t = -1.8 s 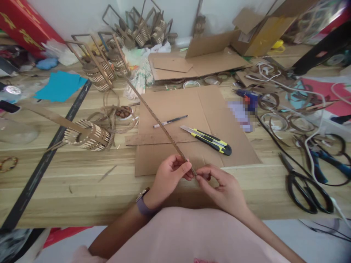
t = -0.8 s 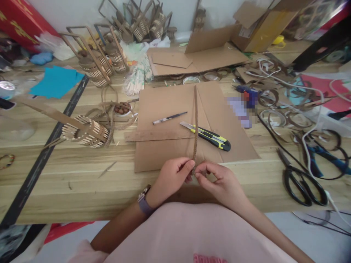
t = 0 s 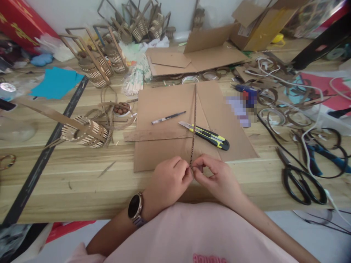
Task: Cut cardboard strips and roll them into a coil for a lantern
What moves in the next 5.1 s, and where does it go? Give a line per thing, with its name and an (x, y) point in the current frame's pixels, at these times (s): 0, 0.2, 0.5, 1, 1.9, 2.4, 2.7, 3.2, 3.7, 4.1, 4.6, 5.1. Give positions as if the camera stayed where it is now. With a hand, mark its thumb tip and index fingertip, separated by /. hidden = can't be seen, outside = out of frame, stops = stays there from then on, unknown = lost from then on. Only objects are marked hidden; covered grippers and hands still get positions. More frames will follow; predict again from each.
long thin cardboard strip: (194, 127) (195, 127) (195, 128) (194, 128) (186, 126) (186, 125) (183, 125) (182, 122) (199, 124) (195, 126) (196, 127) (199, 124)
black and yellow utility knife: (207, 136) (207, 136) (207, 136) (207, 136) (207, 136) (207, 136) (207, 136) (207, 136) (207, 136) (209, 135) (217, 137) (220, 153)
left hand: (184, 167)/(185, 175) (185, 166)/(185, 175) (188, 170)/(193, 175) (188, 167)/(191, 172) (191, 169)/(191, 179) (190, 165)/(194, 169) (188, 162)/(193, 169) (199, 162)/(201, 171) (192, 163)/(193, 170) (190, 163)/(191, 168) (192, 162)/(192, 167) (188, 162)/(188, 170)
right hand: (196, 168)/(196, 173) (197, 168)/(196, 173) (201, 168)/(198, 173) (195, 169)/(196, 167) (200, 166)/(197, 171) (199, 163)/(198, 165) (196, 161)/(193, 161) (203, 158)/(204, 159) (205, 156)/(205, 156) (213, 140)/(209, 134) (217, 145)/(219, 142) unknown

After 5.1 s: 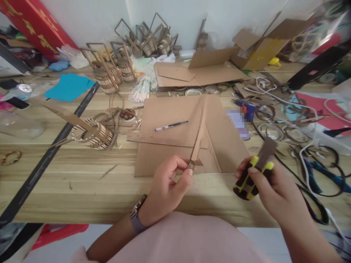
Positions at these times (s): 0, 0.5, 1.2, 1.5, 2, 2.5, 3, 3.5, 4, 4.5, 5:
black and yellow utility knife: (220, 162) (226, 192) (221, 192) (220, 192) (220, 193) (220, 197) (220, 192) (219, 191) (219, 195) (224, 204) (232, 212)
left hand: (189, 169)/(188, 176) (187, 170)/(187, 178) (188, 175)/(189, 182) (188, 176)/(189, 183) (191, 175)/(193, 182) (189, 175)/(190, 181) (189, 177)/(191, 184) (193, 178)/(196, 186) (191, 177)/(193, 184) (190, 177)/(191, 183) (191, 175)/(191, 181)

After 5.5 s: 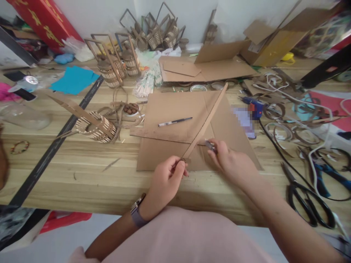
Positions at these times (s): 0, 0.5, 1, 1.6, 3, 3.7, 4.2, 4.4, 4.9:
long thin cardboard strip: (206, 125) (194, 129) (181, 130) (171, 139) (188, 132) (188, 132) (190, 131) (190, 132) (194, 132)
left hand: (184, 161)/(186, 171) (188, 163)/(188, 174) (193, 169)/(193, 180) (196, 175)/(193, 187) (190, 171)/(189, 183) (188, 169)/(189, 176) (191, 171)/(194, 181) (190, 172)/(195, 180) (192, 170)/(191, 179)
right hand: (208, 152)/(208, 143) (193, 164)/(188, 160) (200, 169)/(195, 171) (202, 173)/(199, 178) (198, 170)/(193, 174) (193, 172)/(190, 171) (200, 168)/(197, 169) (203, 167)/(201, 170) (197, 171)/(192, 171)

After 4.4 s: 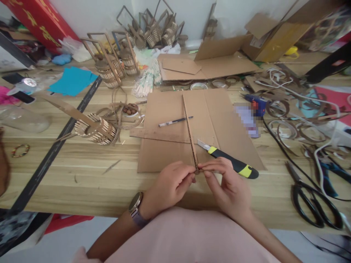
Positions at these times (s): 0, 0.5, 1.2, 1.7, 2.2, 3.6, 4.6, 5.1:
long thin cardboard strip: (191, 132) (195, 132) (193, 134) (197, 135) (197, 135) (193, 133) (201, 134) (201, 134)
black and yellow utility knife: (230, 161) (230, 161) (230, 161) (230, 161) (230, 161) (225, 158) (225, 186) (224, 187)
left hand: (192, 174)/(196, 182) (194, 171)/(193, 181) (196, 173)/(198, 178) (197, 174)/(200, 181) (196, 173)/(197, 181) (184, 152)/(190, 162) (191, 165)/(188, 179) (194, 166)/(190, 184)
right hand: (205, 169)/(202, 172) (198, 173)/(194, 173) (202, 170)/(198, 172) (203, 170)/(198, 173) (203, 169)/(200, 172) (211, 154)/(208, 143) (211, 181)/(196, 168) (211, 179)/(193, 162)

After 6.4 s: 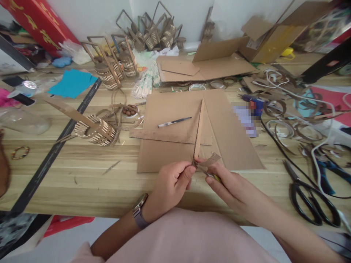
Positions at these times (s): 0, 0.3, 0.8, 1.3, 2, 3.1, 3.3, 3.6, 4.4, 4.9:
black and yellow utility knife: (224, 183) (231, 192) (227, 186) (228, 186) (223, 184) stops

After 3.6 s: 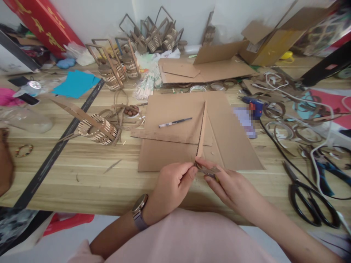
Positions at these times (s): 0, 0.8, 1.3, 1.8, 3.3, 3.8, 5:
black and yellow utility knife: (222, 183) (224, 186) (224, 183) (230, 188) (240, 198) (232, 188) (223, 183)
right hand: (207, 175)/(193, 160) (207, 178)/(196, 161) (206, 176)/(193, 160) (208, 174)/(196, 162) (214, 170)/(199, 163) (210, 175)/(197, 165) (205, 177)/(193, 163)

